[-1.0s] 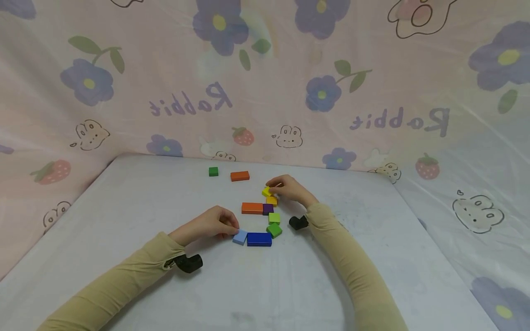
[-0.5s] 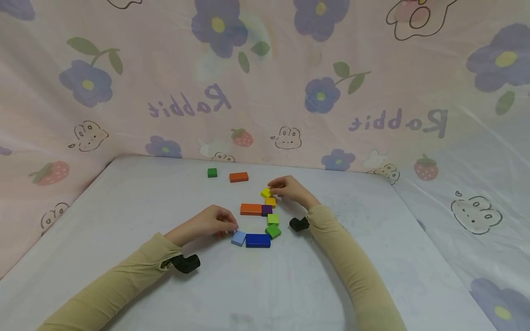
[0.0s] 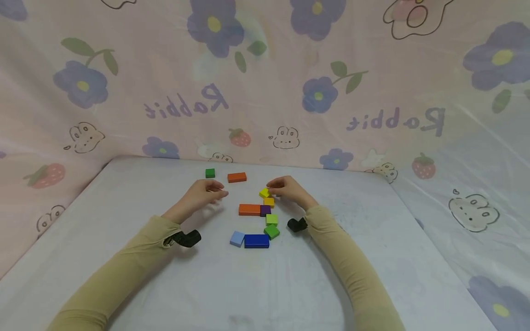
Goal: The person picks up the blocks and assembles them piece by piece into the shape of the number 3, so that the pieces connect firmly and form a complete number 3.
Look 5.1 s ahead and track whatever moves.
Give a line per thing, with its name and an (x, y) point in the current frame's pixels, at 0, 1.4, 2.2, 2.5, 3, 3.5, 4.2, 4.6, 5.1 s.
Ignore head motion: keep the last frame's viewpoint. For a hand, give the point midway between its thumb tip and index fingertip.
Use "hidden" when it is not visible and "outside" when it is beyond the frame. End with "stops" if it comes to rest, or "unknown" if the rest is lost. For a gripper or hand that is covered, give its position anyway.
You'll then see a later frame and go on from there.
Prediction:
red-orange rectangular block: (237, 177) (237, 177) (238, 176) (238, 177) (237, 177) (241, 179) (249, 185) (250, 186) (252, 187)
left hand: (227, 192) (234, 177) (234, 177) (235, 178) (234, 178) (237, 179) (246, 184) (248, 186) (249, 187)

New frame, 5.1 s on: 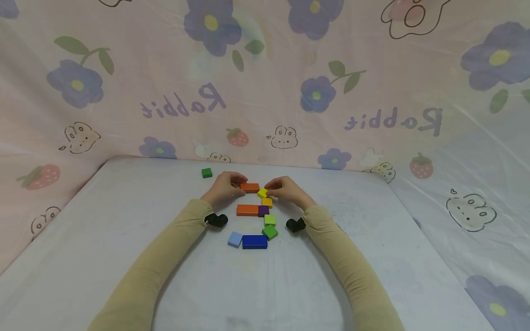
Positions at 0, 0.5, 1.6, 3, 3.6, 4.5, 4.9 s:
dark green square block: (207, 173) (207, 173) (207, 173) (207, 173) (206, 172) (210, 172) (219, 174)
left hand: (247, 187) (248, 188) (228, 179) (204, 172) (205, 172) (208, 173) (218, 175)

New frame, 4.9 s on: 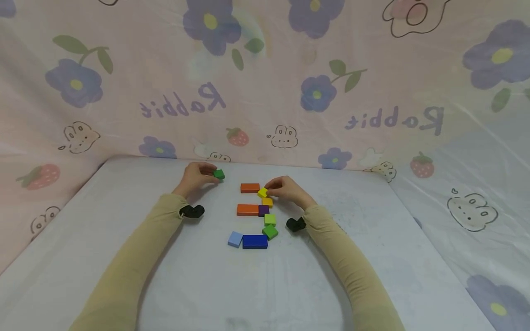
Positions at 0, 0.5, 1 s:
dark green square block: (219, 174) (227, 180) hidden
left hand: (218, 175) (227, 181) unknown

